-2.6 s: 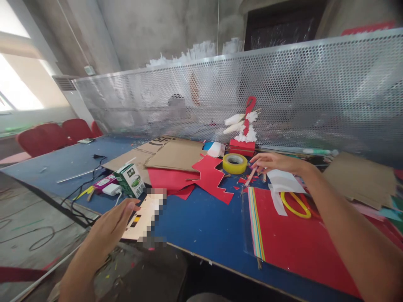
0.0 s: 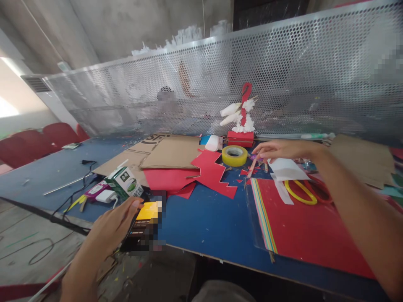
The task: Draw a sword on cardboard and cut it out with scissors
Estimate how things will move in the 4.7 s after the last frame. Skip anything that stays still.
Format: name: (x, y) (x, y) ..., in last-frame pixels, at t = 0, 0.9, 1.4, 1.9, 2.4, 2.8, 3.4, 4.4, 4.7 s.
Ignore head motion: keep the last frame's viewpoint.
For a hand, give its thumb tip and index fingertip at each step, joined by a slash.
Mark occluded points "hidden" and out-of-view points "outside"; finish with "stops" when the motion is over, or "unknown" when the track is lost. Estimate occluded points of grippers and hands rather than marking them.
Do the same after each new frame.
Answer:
right hand: (260, 157)/(252, 155) (262, 158)/(253, 156) (259, 160)/(250, 158) (249, 165)/(241, 163) (205, 170)/(200, 157) (195, 176)/(189, 171) (197, 170)/(192, 169) (194, 171)/(194, 167) (192, 170)/(193, 166)

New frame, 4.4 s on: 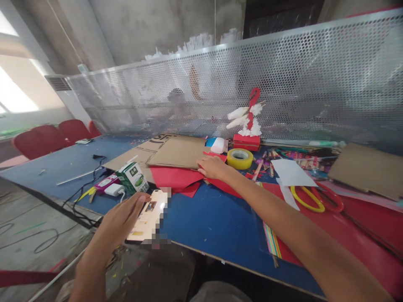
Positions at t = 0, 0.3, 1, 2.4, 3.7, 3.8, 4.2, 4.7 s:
notched brown cardboard sheet: (178, 152) (178, 152) (179, 150) (180, 142) (158, 93) (162, 86) (144, 71) (156, 81)
right hand: (199, 170)/(200, 166) (197, 170)/(198, 166) (200, 164)/(198, 164) (194, 154)/(192, 154) (187, 130)/(183, 122) (189, 127)/(185, 118) (187, 123)/(181, 111) (191, 119)/(190, 117)

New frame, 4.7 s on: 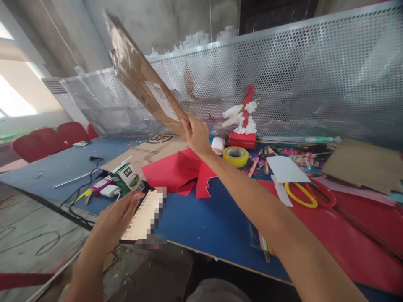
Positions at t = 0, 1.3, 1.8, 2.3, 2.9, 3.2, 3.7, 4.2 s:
notched brown cardboard sheet: (146, 82) (209, 113) (236, 173) (249, 178) (257, 196) (242, 188) (226, 165) (220, 161)
left hand: (140, 196)/(144, 199) (223, 204)/(220, 186) (222, 176)/(217, 170) (215, 168)/(212, 164) (224, 191)/(225, 177) (220, 183)/(216, 171) (208, 174)/(202, 162) (204, 175)/(199, 163)
right hand: (184, 119)/(182, 117) (291, 185)/(253, 147) (248, 222)/(239, 194) (302, 215)/(306, 195) (301, 220)/(288, 211) (304, 216)/(287, 205) (306, 179)/(301, 167) (303, 175)/(304, 161)

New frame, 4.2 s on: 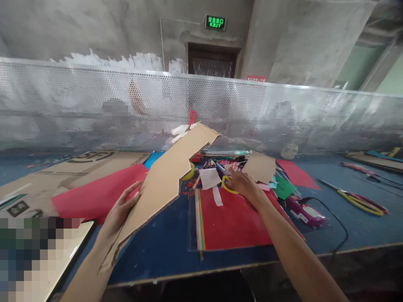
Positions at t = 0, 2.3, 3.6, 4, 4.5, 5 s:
notched brown cardboard sheet: (167, 178) (196, 203) (193, 206) stops
left hand: (145, 194)/(142, 182) (163, 205)/(166, 194) outside/(30, 286) outside/(20, 286) unknown
right hand: (229, 180)/(230, 170) (206, 180)/(210, 181) (202, 179)/(206, 180) stops

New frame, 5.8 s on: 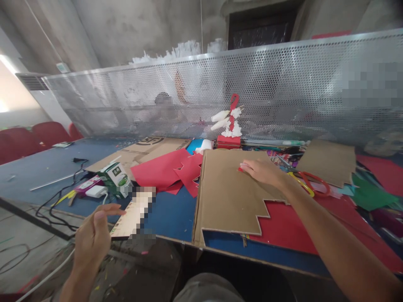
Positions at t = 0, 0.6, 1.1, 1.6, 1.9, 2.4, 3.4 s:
pale pink pencil: hidden hidden (245, 163) (229, 171) (262, 154) (241, 161) (268, 159)
left hand: (104, 212)/(121, 215) (100, 204)/(124, 203) (125, 193)/(138, 194) (120, 191)/(138, 195) (117, 191)/(137, 193) (122, 192)/(138, 196) (123, 193)/(135, 197)
right hand: (242, 166)/(245, 169) (242, 165)/(245, 169) (245, 164)/(249, 167) (228, 167)/(236, 179) (260, 154)/(263, 161) (240, 157)/(241, 167) (265, 160)/(272, 168)

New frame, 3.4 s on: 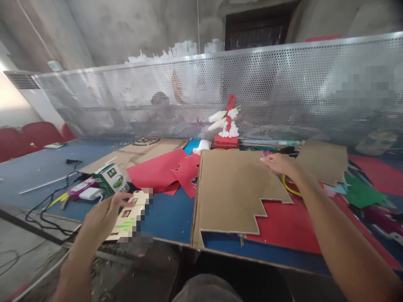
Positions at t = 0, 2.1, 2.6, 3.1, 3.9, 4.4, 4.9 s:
pale pink pencil: (265, 159) (226, 146) (222, 145) stops
right hand: (261, 160)/(268, 168) (219, 147)/(218, 151) (214, 147)/(215, 150) stops

